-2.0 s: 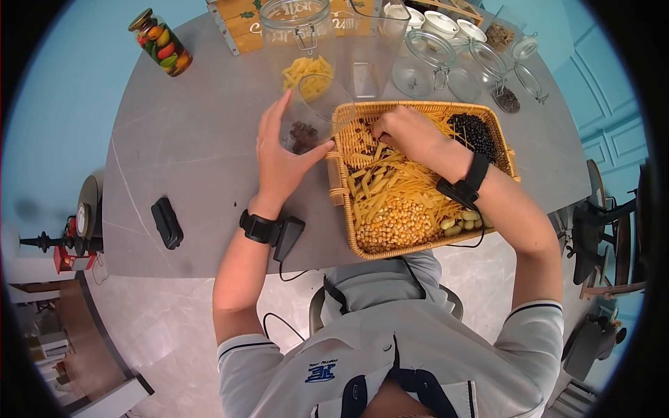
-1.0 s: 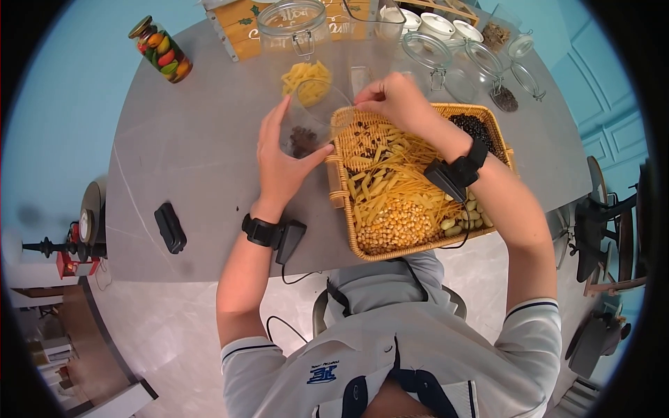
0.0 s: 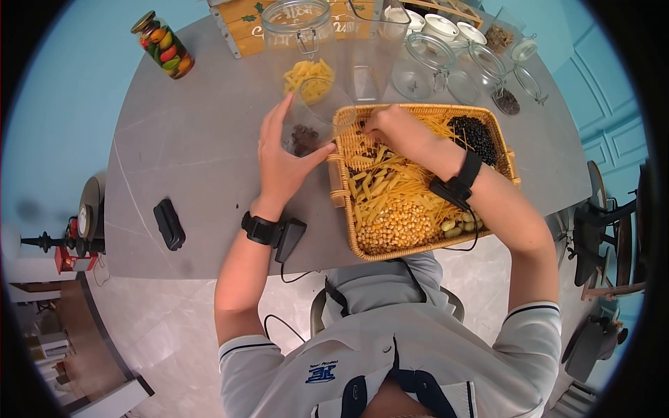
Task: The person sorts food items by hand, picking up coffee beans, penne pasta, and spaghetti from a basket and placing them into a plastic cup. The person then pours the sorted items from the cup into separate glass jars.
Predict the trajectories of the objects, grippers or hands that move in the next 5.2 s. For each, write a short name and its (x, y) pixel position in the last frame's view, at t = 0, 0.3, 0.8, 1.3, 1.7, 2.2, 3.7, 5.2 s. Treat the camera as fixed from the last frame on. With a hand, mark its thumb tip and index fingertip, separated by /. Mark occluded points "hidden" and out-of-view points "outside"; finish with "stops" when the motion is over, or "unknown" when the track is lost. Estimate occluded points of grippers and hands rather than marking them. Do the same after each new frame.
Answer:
pinch of coffee beans: hidden hidden hidden (357, 132) (334, 99) hidden hidden hidden
right hand: (375, 134)/(369, 132) (385, 128)/(377, 121) (366, 130)/(359, 129) (367, 135)/(361, 131) (346, 105)/(338, 94) (403, 117)/(396, 114) (412, 121)/(403, 118) (379, 168)/(373, 165)

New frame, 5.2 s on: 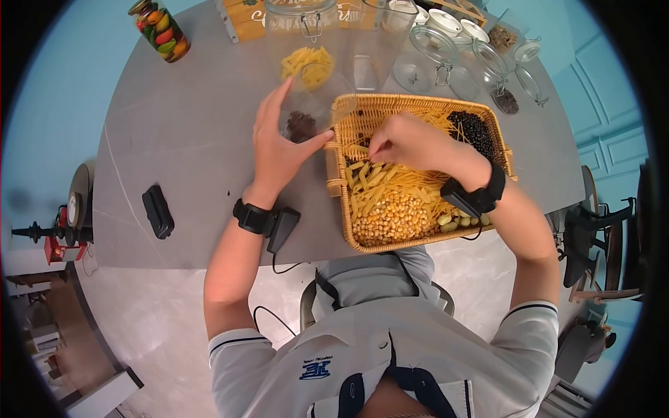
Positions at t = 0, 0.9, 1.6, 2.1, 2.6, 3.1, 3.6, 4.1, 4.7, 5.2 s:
pinch of coffee beans: hidden hidden hidden hidden (377, 115) (341, 98) hidden hidden hidden hidden
right hand: (378, 159)/(372, 155) (380, 164)/(373, 150) (378, 163)/(373, 155) (375, 159)/(369, 155) (376, 117)/(375, 117) (349, 85)/(343, 86) (369, 108)/(364, 111) (365, 169)/(354, 157) (359, 168)/(350, 156) (365, 158)/(358, 154)

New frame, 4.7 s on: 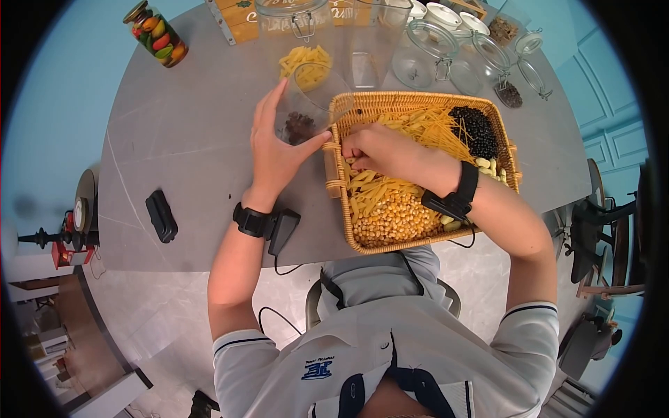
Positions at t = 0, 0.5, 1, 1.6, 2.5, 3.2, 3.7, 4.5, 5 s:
spaghetti strand: hidden hidden hidden hidden hidden (368, 131) (378, 114) hidden hidden
right hand: (359, 168)/(349, 156) (365, 158)/(358, 154) (367, 103)/(366, 100) (368, 95)/(366, 89) (381, 143)/(370, 129) (375, 134)/(375, 127) (388, 116)/(386, 111) (331, 80)/(325, 72) (372, 123)/(366, 119)

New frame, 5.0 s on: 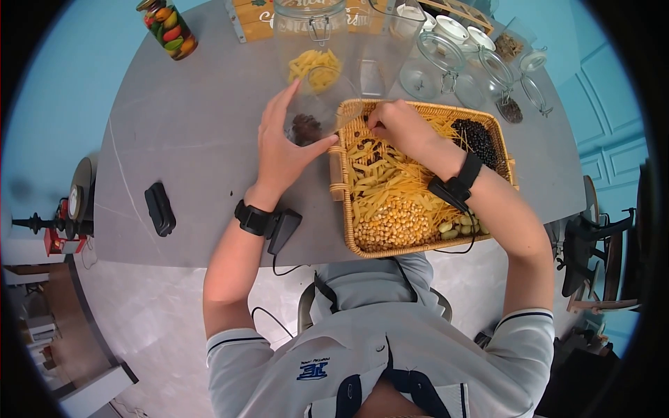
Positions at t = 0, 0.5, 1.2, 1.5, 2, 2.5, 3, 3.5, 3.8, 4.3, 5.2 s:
right hand: (377, 130)/(372, 126) (361, 134)/(357, 130) (368, 147)/(367, 139) (369, 147)/(366, 142) (352, 86)/(348, 76) (390, 144)/(383, 137) (390, 158)/(374, 159) (385, 163)/(372, 158) (387, 161)/(377, 158) (381, 130)/(377, 121) (369, 141)/(364, 134)

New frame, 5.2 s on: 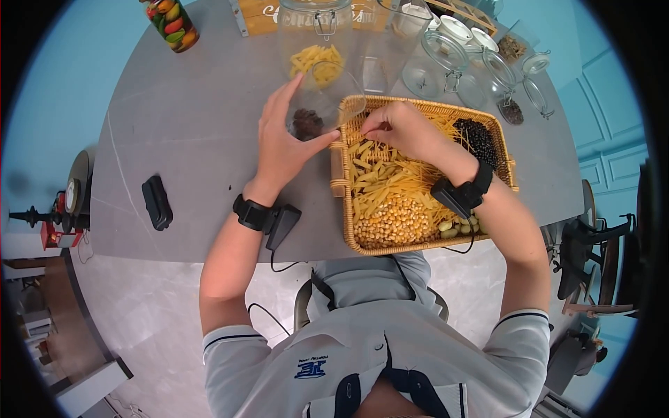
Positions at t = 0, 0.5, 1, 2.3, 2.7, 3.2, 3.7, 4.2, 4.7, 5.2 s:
pinch of coffee beans: hidden hidden hidden (355, 145) (358, 130) (361, 109) (366, 85) hidden hidden hidden
right hand: (371, 137)/(366, 130) (371, 143)/(366, 135) (370, 147)/(367, 139) (360, 144)/(360, 135) (352, 153)/(352, 145) (353, 153)/(353, 146) (370, 97)/(372, 91) (369, 150)/(365, 144) (358, 202)/(355, 194) (372, 118)/(371, 107)

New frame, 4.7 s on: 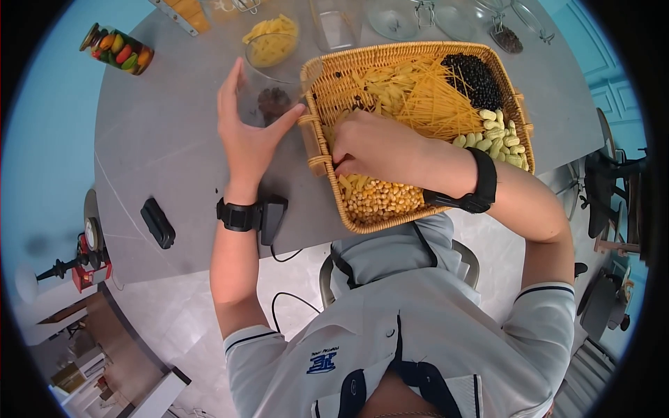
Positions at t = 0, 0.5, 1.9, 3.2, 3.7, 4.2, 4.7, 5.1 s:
right hand: (345, 175)/(341, 167) (328, 80)/(325, 68) (350, 148)/(350, 145) (335, 81)/(327, 73) (326, 52)/(324, 44) (350, 84)/(340, 79) (349, 74)/(342, 68) (309, 43)/(300, 31)

